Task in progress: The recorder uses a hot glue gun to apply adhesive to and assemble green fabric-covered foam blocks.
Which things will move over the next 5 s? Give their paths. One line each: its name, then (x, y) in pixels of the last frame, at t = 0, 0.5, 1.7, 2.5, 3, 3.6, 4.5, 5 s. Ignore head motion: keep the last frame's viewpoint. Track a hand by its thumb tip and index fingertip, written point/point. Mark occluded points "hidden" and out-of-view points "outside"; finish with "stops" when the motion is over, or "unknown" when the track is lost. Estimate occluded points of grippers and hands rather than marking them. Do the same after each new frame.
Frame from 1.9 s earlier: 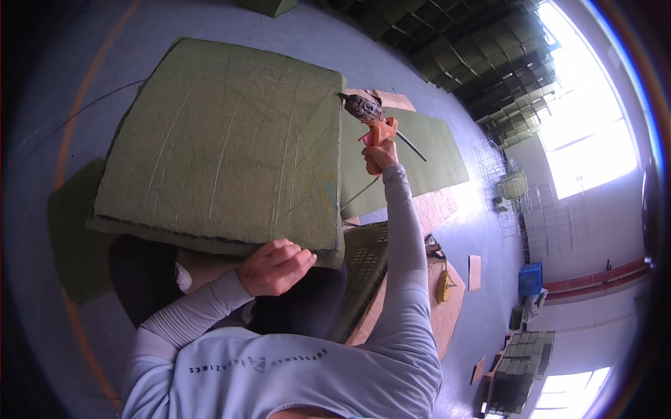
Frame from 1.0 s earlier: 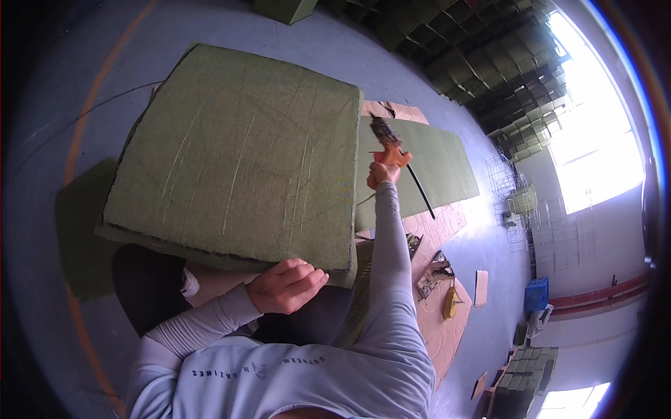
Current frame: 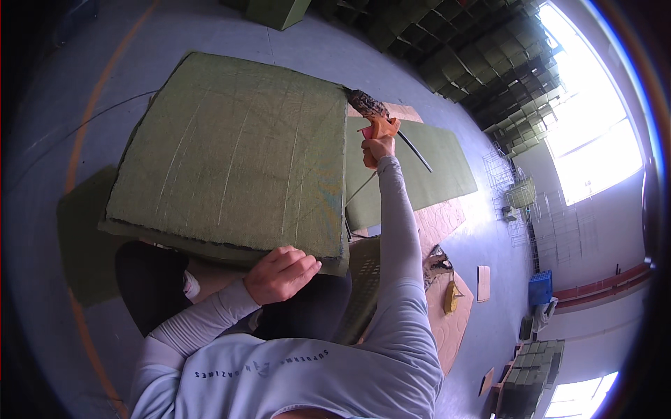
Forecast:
orange hot glue gun: (376, 119) (378, 119) (374, 143) (379, 160) (381, 237) (395, 267) (377, 182) (369, 162)
green fabric-covered box: (240, 160) (241, 161) (241, 160) (245, 166) (247, 177) (244, 182) (247, 181) (231, 159)
left hand: (306, 275)/(317, 264) (307, 275)/(318, 264) (305, 275)/(315, 264) (305, 271)/(315, 262) (306, 270)/(314, 261) (308, 269)/(316, 261) (195, 241)/(158, 215) (107, 170)/(97, 163)
right hand: (364, 144)/(369, 144) (364, 144)/(370, 146) (360, 156)/(374, 146) (366, 193)/(373, 189) (366, 266)/(372, 253) (370, 293)/(382, 279) (361, 211)/(366, 208) (354, 190)/(361, 188)

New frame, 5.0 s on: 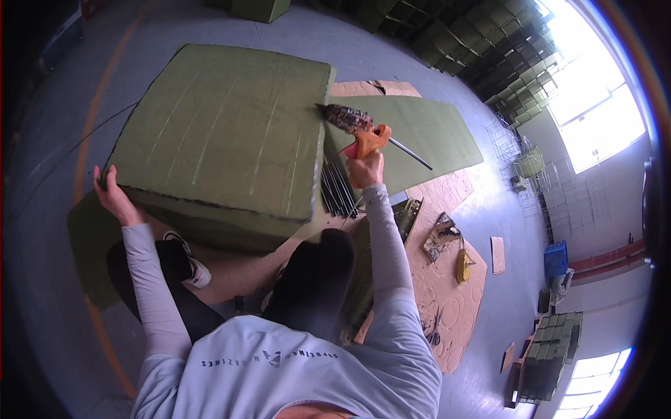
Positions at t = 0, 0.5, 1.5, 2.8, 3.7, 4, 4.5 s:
orange hot glue gun: (362, 131) (359, 126) (389, 182) (355, 149) (367, 178) (361, 181) (372, 190)
green fabric-covered box: (225, 141) (201, 145) (213, 134) (226, 129) (229, 129) (230, 134) (221, 140)
left hand: (110, 166)/(100, 162) (88, 132)/(86, 123) (111, 136)/(112, 108) (208, 220)/(182, 185) (306, 159)/(307, 121) (309, 162)/(312, 122) (328, 156)/(320, 114)
right hand: (350, 159)/(357, 158) (340, 150)/(347, 147) (364, 204)/(372, 198) (340, 175)/(347, 167) (343, 196)/(352, 192) (339, 201)/(346, 194) (349, 205)/(358, 201)

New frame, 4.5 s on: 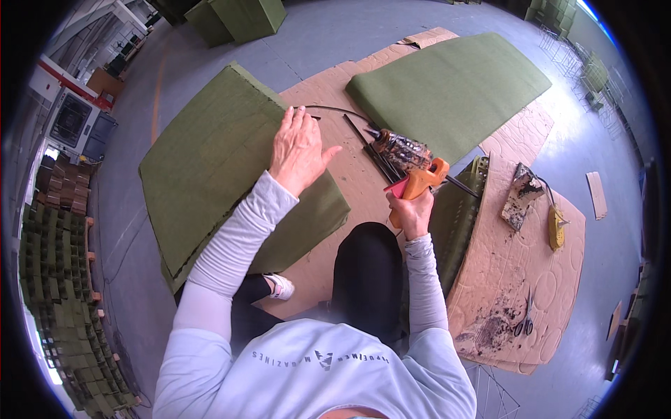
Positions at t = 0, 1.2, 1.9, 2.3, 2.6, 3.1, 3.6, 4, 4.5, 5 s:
orange hot glue gun: (414, 167) (490, 152) (334, 152) (297, 166) (290, 169) (287, 172) (330, 146) (382, 110) (547, 146) (530, 236)
green fabric-covered box: (233, 178) (232, 182) (253, 179) (245, 178) (239, 176) (240, 175) (214, 191) (223, 180) (236, 185) (241, 184)
left hand: (340, 150)/(315, 111) (314, 152)/(299, 138) (230, 177)/(232, 144) (183, 175)/(177, 140) (175, 181)/(164, 144) (181, 182)/(160, 145) (235, 177)/(220, 151) (311, 200)/(305, 159) (247, 240)/(226, 210) (196, 259)/(175, 240)
right hand: (390, 193)/(403, 185) (445, 176)/(462, 166) (316, 188)/(315, 170) (290, 206)/(286, 186) (286, 210)/(281, 189) (287, 211)/(280, 192) (316, 186)/(314, 170) (367, 157)/(377, 147) (511, 182)/(539, 168) (513, 222)/(515, 241)

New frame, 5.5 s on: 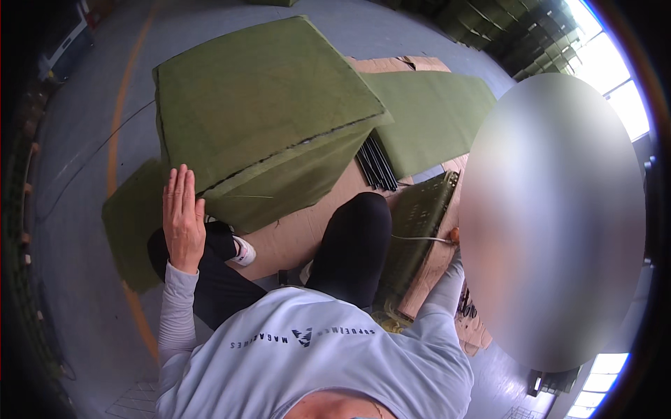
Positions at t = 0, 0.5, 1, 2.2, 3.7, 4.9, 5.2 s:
orange hot glue gun: (456, 235) (463, 230) (473, 221) stops
green fabric-covered box: (267, 126) (251, 123) (251, 110) (280, 124) (289, 124) (280, 115) (288, 114)
left hand: (200, 200)/(190, 169) (251, 174)/(225, 138) (196, 120)/(181, 101) (195, 69)/(193, 68) (168, 67)/(186, 71) (147, 145)/(141, 113) (209, 130)/(200, 99)
right hand: (470, 219)/(474, 233) (286, 126)/(300, 95) (339, 115)/(347, 94) (383, 83)/(402, 77) (406, 106)/(412, 98) (365, 150)/(387, 111) (364, 149)/(385, 118)

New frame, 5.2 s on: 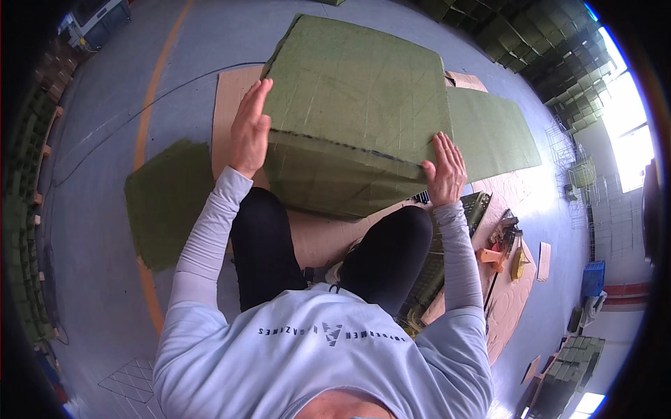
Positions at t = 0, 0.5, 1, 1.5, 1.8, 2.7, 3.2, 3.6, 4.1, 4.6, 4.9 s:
green fabric-covered box: (354, 115) (366, 113) (388, 119) (404, 117) (401, 123) (403, 121) (419, 123) (402, 125) (404, 118) (407, 89) (407, 86)
left hand: (273, 117)/(263, 84) (271, 119)/(287, 97) (349, 150)/(345, 107) (365, 156)/(363, 115) (369, 153)/(374, 129) (377, 151)/(387, 130) (397, 160)/(395, 125) (337, 179)/(325, 157) (309, 190)/(306, 194) (307, 174)/(313, 171) (307, 172)/(314, 169)
right hand: (419, 161)/(440, 135) (470, 144)/(465, 132) (497, 158)/(486, 145) unknown

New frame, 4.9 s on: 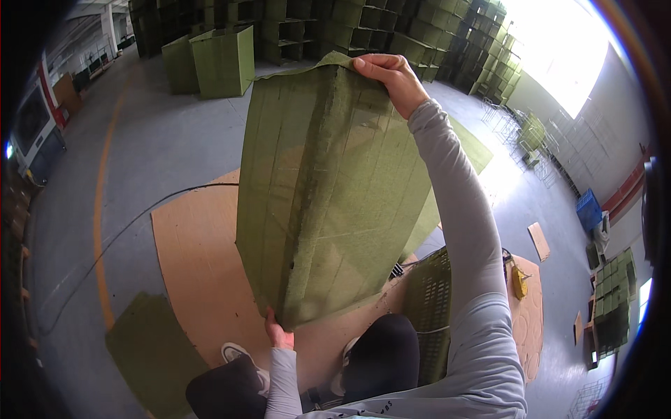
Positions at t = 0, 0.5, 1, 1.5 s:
green fabric-covered box: (327, 189) (325, 187) (340, 201) (347, 220)
left hand: (266, 308)/(273, 299) (267, 307)/(275, 298) (271, 306)/(279, 297) (222, 299)/(230, 288)
right hand: (355, 62)/(346, 65) (353, 60)/(345, 62) (399, 74)/(395, 92) (468, 51)/(458, 81)

